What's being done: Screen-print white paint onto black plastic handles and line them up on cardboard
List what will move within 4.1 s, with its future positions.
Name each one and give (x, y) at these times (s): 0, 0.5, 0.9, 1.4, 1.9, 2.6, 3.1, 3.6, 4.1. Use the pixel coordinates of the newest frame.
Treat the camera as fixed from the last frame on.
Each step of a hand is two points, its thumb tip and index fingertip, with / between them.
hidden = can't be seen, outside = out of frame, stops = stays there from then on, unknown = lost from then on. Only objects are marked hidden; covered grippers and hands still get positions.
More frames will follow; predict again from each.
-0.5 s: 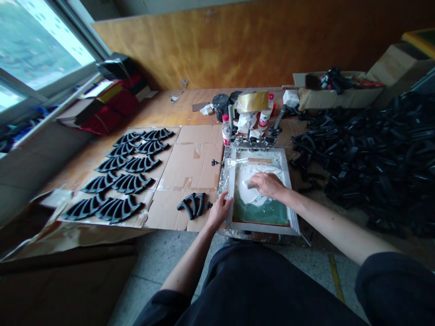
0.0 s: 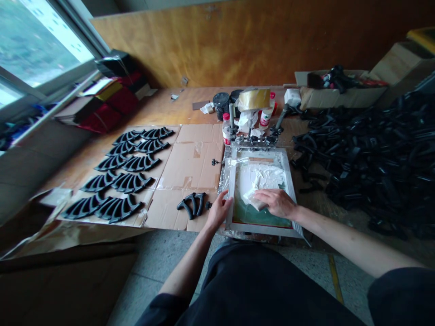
hinged screen-printing frame with yellow edge: (262, 190) (275, 175) (291, 137) (291, 137) (291, 137) (264, 191) (261, 190) (260, 190) (290, 155)
paint-smeared squeegee: (257, 201) (255, 145) (255, 145) (255, 145) (255, 145) (255, 145) (257, 200) (257, 193) (255, 137)
black plastic handle: hidden hidden (252, 188) (176, 216) (178, 213) stops
black plastic handle: hidden hidden hidden hidden (271, 185) hidden hidden hidden (255, 191)
left hand: (231, 198)/(229, 192) (214, 163)/(228, 167) (250, 187)/(257, 194) (183, 209)/(188, 219) (197, 182)/(201, 188) (228, 195)/(228, 187) (231, 198)/(228, 192) (231, 197)/(229, 191) (214, 147)/(229, 146)
right hand: (262, 198)/(252, 197) (298, 142)/(294, 142) (256, 193)/(257, 195) unknown

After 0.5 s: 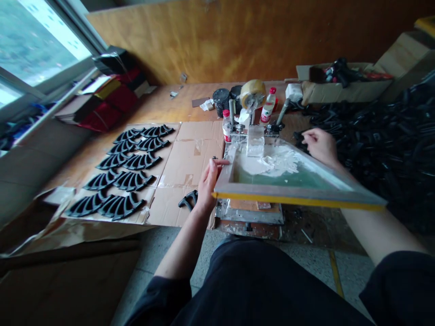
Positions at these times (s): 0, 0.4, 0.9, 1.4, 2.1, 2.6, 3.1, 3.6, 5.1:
hinged screen-printing frame with yellow edge: (275, 172) (292, 133) (292, 133) (292, 133) (265, 188) (261, 187) (261, 187) (291, 151) (295, 132)
paint-smeared squeegee: (256, 142) (256, 142) (256, 142) (256, 142) (256, 142) (257, 197) (257, 190) (255, 133) hidden
black plastic handle: hidden (251, 186) (178, 213) (183, 206) stops
black plastic handle: hidden hidden hidden (276, 178) hidden hidden hidden (179, 207) (179, 207)
left hand: (213, 161)/(228, 164) (250, 185)/(257, 192) (184, 207)/(190, 216) (197, 180)/(201, 186) (229, 193)/(228, 185) (231, 196)/(229, 190) (232, 195)/(229, 189) (213, 144)/(229, 143) (200, 154)/(207, 157)
right hand: (299, 139)/(295, 139) (257, 190)/(258, 192) unknown

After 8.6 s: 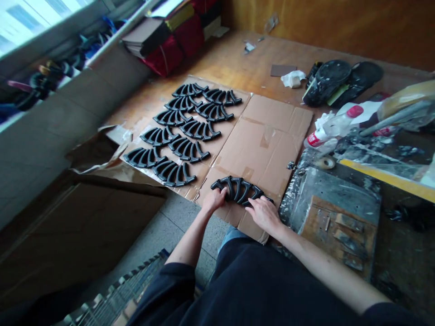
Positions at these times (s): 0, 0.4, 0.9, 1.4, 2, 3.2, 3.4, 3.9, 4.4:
black plastic handle: (259, 196) (258, 196) (264, 189) (278, 183) stops
black plastic handle: (247, 193) (247, 193) (246, 191) (245, 192) (245, 193) (247, 183) (253, 153) (276, 108) (267, 102)
black plastic handle: (239, 189) (239, 189) (237, 187) (237, 188) (237, 189) (239, 179) (244, 149) (270, 104) (261, 99)
black plastic handle: (232, 187) (237, 187) (227, 185) (229, 185) (229, 185) (231, 174) (236, 144) (264, 100) (255, 96)
black plastic handle: (225, 185) (228, 184) (221, 184) (221, 185) (221, 185) (221, 174) (227, 142) (257, 97) (249, 94)
black plastic handle: (218, 187) (218, 185) (214, 184) (215, 183) (213, 185) (214, 173) (218, 137) (250, 87) (245, 89)
left hand: (226, 188)/(223, 197) (239, 201)/(239, 194) (242, 198)/(240, 192) (234, 199)/(234, 190) (231, 195)/(229, 186) (239, 190)/(235, 180) (244, 161)/(240, 152) (268, 114)/(265, 108) (262, 108)/(257, 105)
right hand: (247, 208)/(249, 202) (259, 208)/(253, 207) (260, 195)/(257, 197) (261, 210)/(262, 210) (255, 193)/(257, 195) (265, 189)/(265, 181) (260, 181)/(257, 177) (250, 185)/(252, 169) (247, 184)/(251, 167)

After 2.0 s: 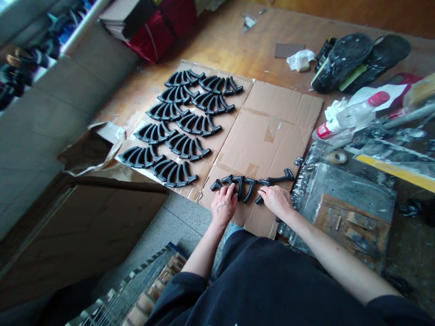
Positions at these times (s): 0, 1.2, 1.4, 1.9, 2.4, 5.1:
black plastic handle: (249, 190) (251, 181) (257, 149) (282, 98) (271, 91) (276, 93)
black plastic handle: (241, 187) (242, 177) (247, 144) (275, 93) (264, 87) (267, 90)
black plastic handle: (232, 182) (234, 172) (238, 141) (267, 89) (257, 85) (260, 88)
black plastic handle: (224, 183) (223, 172) (228, 139) (260, 86) (249, 84) (252, 87)
black plastic handle: (217, 187) (215, 175) (218, 138) (252, 80) (243, 83) (245, 87)
left hand: (235, 195)/(233, 185) (244, 189)/(239, 178) (248, 158)/(244, 148) (272, 103)/(270, 97) (266, 96)/(259, 93) (327, 137)/(320, 126)
right hand: (260, 192)/(262, 193) (271, 188)/(271, 178) (266, 179)/(262, 175) (255, 183)/(256, 165) (251, 182)/(255, 163) unknown

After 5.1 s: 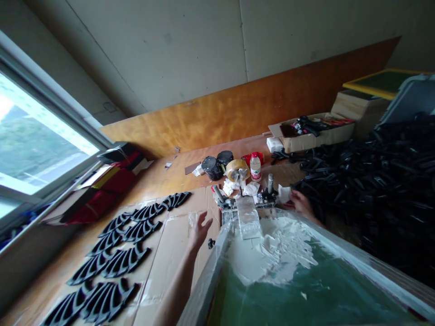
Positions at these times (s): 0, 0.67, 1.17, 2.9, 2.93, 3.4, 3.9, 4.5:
black plastic handle: (216, 264) (216, 264) (216, 264) (216, 264) (216, 264) (206, 291) outside outside
clear bottle with red cap: (219, 197) (203, 196) hidden (219, 194) stops
white tissue: hidden hidden hidden hidden hidden hidden (239, 305) (237, 322)
left hand: (213, 216)/(209, 209) (211, 196)/(204, 192) unknown

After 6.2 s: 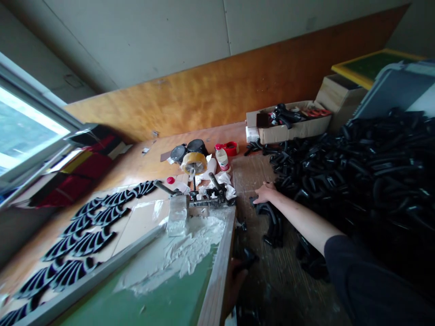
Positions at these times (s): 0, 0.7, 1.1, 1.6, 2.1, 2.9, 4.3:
hinged screen-printing frame with yellow edge: (153, 276) (153, 276) (153, 276) (172, 286) (211, 276) (213, 273) (226, 210)
paint-smeared squeegee: (177, 216) (177, 216) (177, 216) (177, 216) (190, 248) (194, 274) (195, 196)
black plastic handle: (246, 261) (248, 278) (207, 280) (200, 278) hidden hidden (148, 288)
black plastic handle: hidden (267, 221) hidden hidden hidden hidden (230, 259)
left hand: (241, 273)/(243, 269) (249, 291)/(252, 279) (167, 283)/(175, 276) (72, 291)/(123, 268) (169, 293)/(173, 271) (165, 296)/(171, 273) (151, 287)/(145, 295)
right hand: (254, 204)/(258, 195) (273, 227)/(270, 217) (215, 276)/(206, 270) (217, 265)/(216, 255) (191, 255)/(190, 250) (186, 289)/(182, 279) (237, 268)/(230, 254)

